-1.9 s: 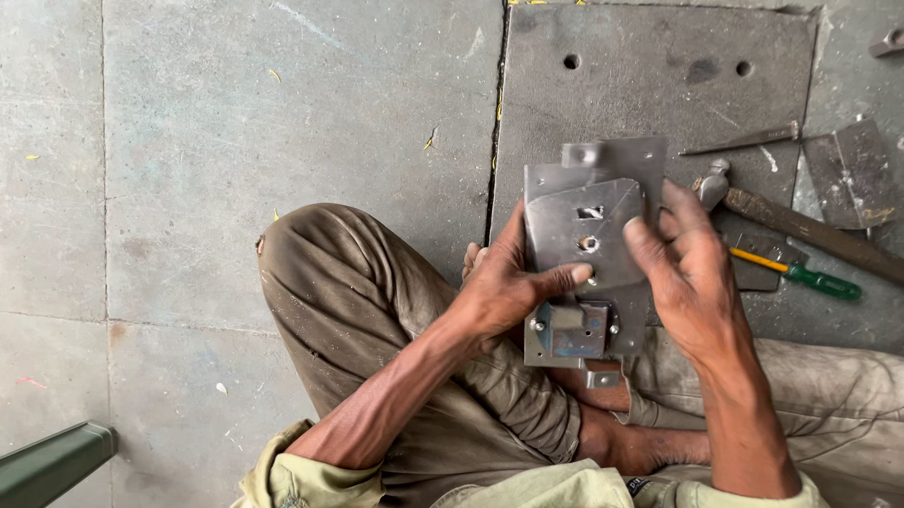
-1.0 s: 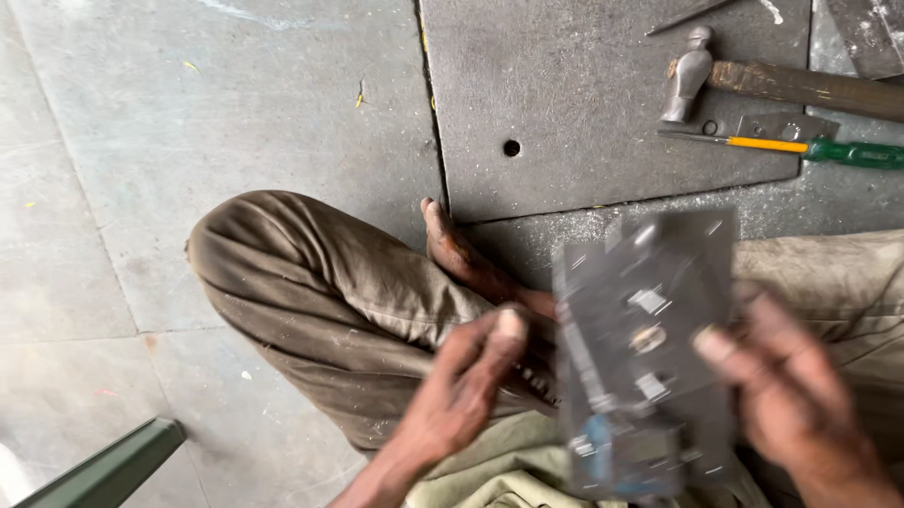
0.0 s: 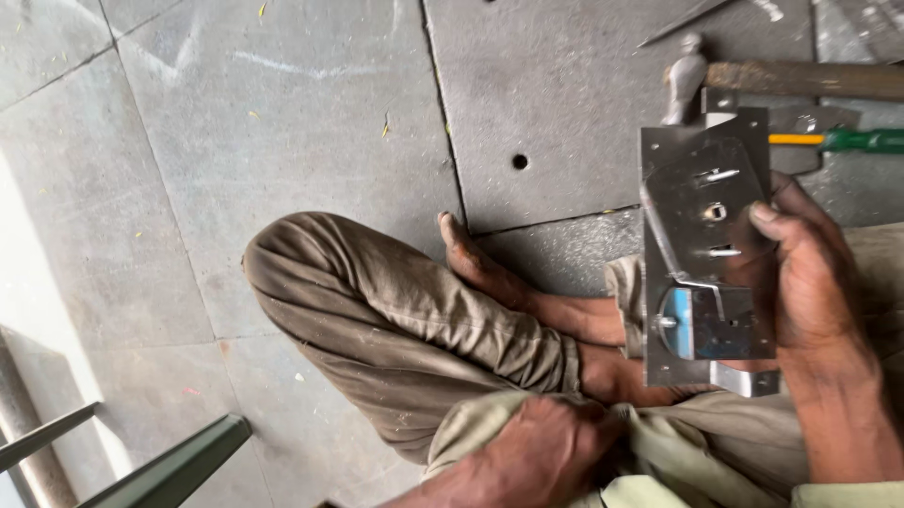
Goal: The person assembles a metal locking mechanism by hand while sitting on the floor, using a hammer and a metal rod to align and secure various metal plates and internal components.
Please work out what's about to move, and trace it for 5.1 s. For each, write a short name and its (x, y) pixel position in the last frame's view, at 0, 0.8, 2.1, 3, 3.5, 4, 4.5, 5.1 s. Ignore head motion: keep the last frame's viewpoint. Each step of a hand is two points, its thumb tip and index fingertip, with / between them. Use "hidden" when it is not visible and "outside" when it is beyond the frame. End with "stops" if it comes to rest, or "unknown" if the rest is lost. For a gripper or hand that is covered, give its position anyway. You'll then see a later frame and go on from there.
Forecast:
metal lock plate assembly: (709, 247) (775, 232) (605, 179) (593, 180) (613, 170) (615, 170) (608, 181) (605, 181)
left hand: (601, 452)/(617, 431) (581, 212)/(605, 235) (571, 155)/(580, 150) (545, 169)/(559, 134) (569, 177)/(558, 139) (562, 160)/(564, 166) (558, 150)/(555, 160) (556, 153)/(572, 134)
right hand: (764, 221)/(738, 181) outside (656, 191)/(647, 144) (737, 207)/(737, 160) (659, 175)/(654, 138) (656, 217)/(654, 161) (659, 209)/(645, 157) (660, 206)/(645, 162)

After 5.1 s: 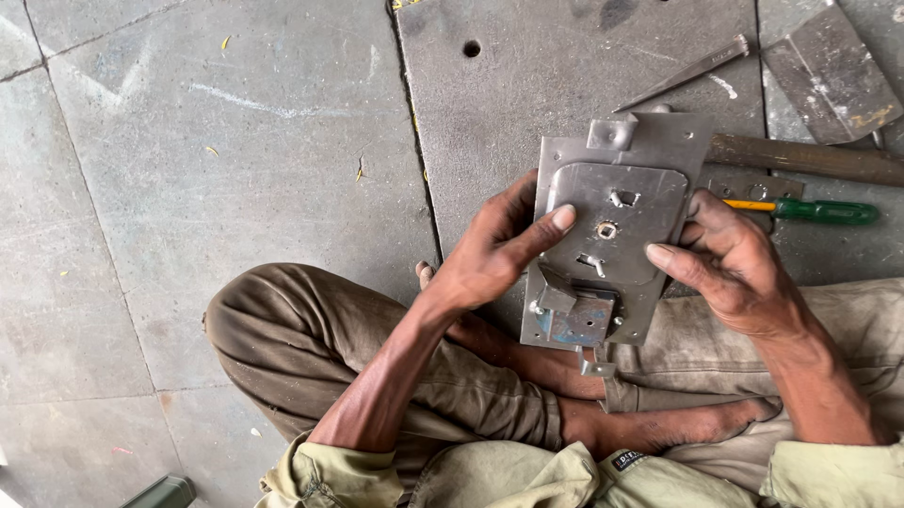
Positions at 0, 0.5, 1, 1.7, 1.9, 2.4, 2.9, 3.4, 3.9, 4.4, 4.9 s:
metal lock plate assembly: (609, 233) (626, 234) (607, 243) (601, 247) (600, 245) (605, 248) (614, 241) (623, 238) (595, 220) (595, 209) (537, 173)
left hand: (565, 211)/(577, 187) (576, 237)/(561, 221) (568, 210)/(576, 201) (559, 203)/(573, 199) (555, 201)/(573, 197) (570, 224)/(581, 192) (573, 235)/(580, 204) (569, 242)/(584, 209) (551, 199)/(536, 196) (539, 208)/(536, 189) (482, 161)/(491, 150)
right hand: (660, 256)/(645, 211) (663, 283)/(670, 252) (655, 270)/(642, 221) (663, 270)/(639, 206) (662, 269)/(639, 208) (666, 256)/(645, 209) (663, 275)/(654, 229) (663, 278)/(673, 235) (633, 216)/(638, 191) (647, 207)/(640, 184) (575, 161)/(558, 120)

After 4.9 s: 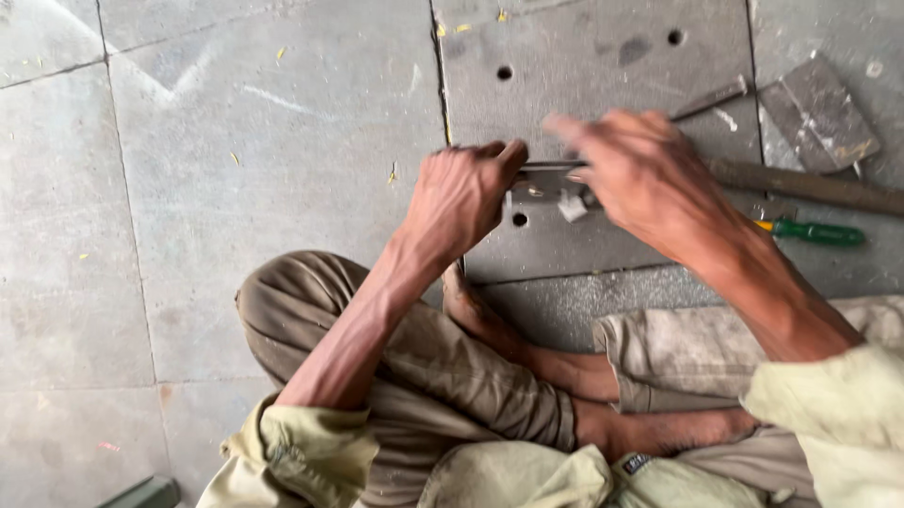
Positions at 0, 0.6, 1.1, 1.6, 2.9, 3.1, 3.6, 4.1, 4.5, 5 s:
metal lock plate assembly: (548, 181) (519, 98) (519, 87) (514, 79) (606, 231) (606, 234) (608, 253) (612, 252) (630, 271) (642, 271)
ball-peen hammer with wooden handle: (784, 182) (784, 182) (636, 147) (659, 181) (760, 151) stops
left hand: (498, 168)/(507, 159) (450, 103)/(448, 100) (451, 100)/(449, 93) (449, 103)/(441, 96) (559, 218)/(558, 219) (553, 207)/(563, 206) (554, 214)/(574, 211) (561, 252)/(559, 234) (554, 266)/(561, 241) (540, 272)/(565, 243)
right hand: (584, 171)/(570, 133) (778, 204)/(795, 164) (655, 205)/(643, 145) (682, 231)/(668, 181) (641, 278)/(636, 245) (639, 282)/(636, 250) (641, 254)/(633, 239) (655, 275)/(643, 257) (655, 290)/(648, 266) (641, 277)/(638, 256)

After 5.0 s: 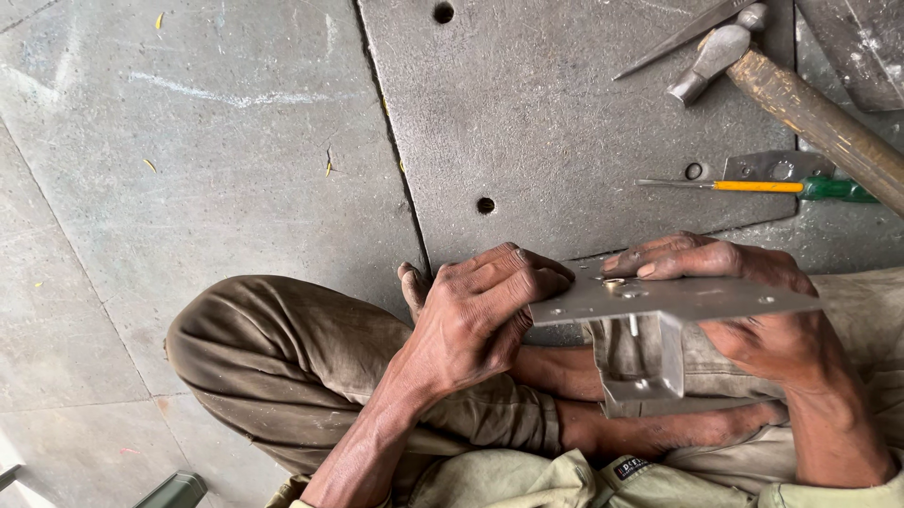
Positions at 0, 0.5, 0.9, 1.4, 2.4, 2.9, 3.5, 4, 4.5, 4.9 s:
metal lock plate assembly: (657, 303) (602, 247) (613, 266) (580, 277) (519, 224) (555, 230) (595, 247) (643, 378) (655, 373) (583, 263)
left hand: (527, 309)/(555, 281) (534, 272)/(529, 256) (538, 273)/(542, 243) (518, 227)/(543, 228) (474, 200)/(494, 188) (448, 221)/(440, 227) (543, 276)/(540, 222) (534, 394)/(558, 363) (540, 409)/(564, 364) (524, 293)/(529, 234)
right hand: (654, 294)/(651, 274) (655, 299)/(648, 263) (650, 315)/(644, 266) (637, 306)/(619, 269) (710, 205)/(719, 167) (625, 289)/(628, 218) (658, 237)/(652, 253) (609, 364)/(597, 308) (624, 355)/(608, 301) (678, 270)/(678, 285)

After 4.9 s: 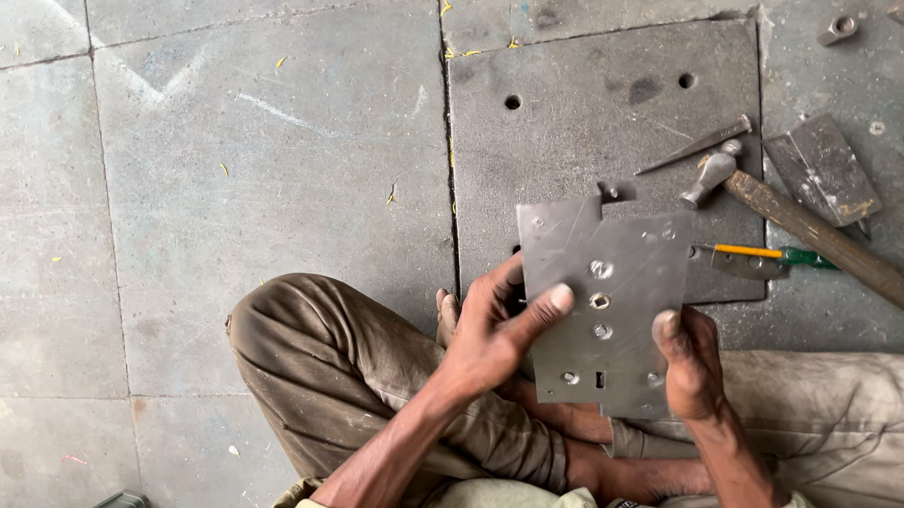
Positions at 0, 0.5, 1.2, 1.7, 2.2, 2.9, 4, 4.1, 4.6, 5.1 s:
metal lock plate assembly: (603, 303) (605, 298) (600, 299) (601, 298) (616, 278) (627, 295) (630, 315) (629, 316) (622, 306) (626, 315)
left hand: (573, 303)/(573, 265) (573, 303)/(573, 279) (568, 295)/(562, 255) (567, 301)/(562, 252) (579, 274)/(577, 251) (598, 295)/(595, 270) (602, 312)/(604, 279) (602, 312)/(604, 277) (593, 303)/(593, 277) (600, 312)/(600, 280)
right hand: (672, 324)/(667, 344) (675, 310)/(675, 345) (672, 314)/(668, 348) (670, 312)/(668, 348) (681, 295)/(674, 332) (675, 283)/(663, 301) (632, 304)/(623, 281) (633, 305)/(622, 281) (677, 311)/(643, 280) (646, 305)/(634, 288)

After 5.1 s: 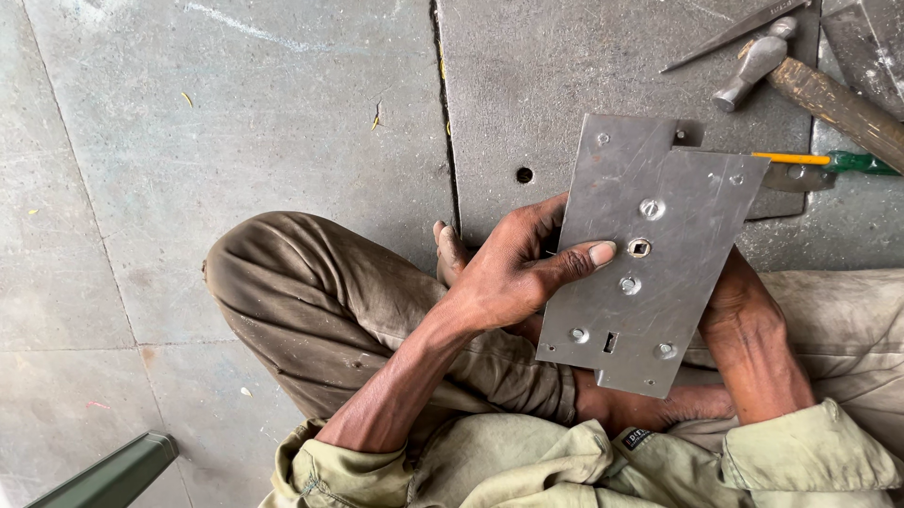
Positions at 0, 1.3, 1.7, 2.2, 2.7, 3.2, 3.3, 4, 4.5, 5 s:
metal lock plate assembly: (643, 251) (684, 321) (677, 315) (625, 227) (627, 219) (636, 217) (630, 218) (635, 215) (637, 224) (644, 240)
left hand: (611, 253)/(613, 213) (603, 352)/(624, 320) (601, 347)/(620, 305) (581, 213)/(582, 186) (592, 216)/(587, 187) (593, 218)/(588, 185) (589, 217)/(586, 192) (597, 230)/(593, 198) (605, 234)/(603, 200) (601, 237)/(606, 210)
right hand: (666, 238)/(651, 218) (690, 323)/(716, 288) (682, 308)/(705, 287) (720, 239)/(689, 253) (716, 232)/(687, 235) (725, 227)/(708, 242) (726, 221)/(706, 237) (727, 207)/(716, 166) (665, 196)/(683, 165) (686, 230)/(667, 211)

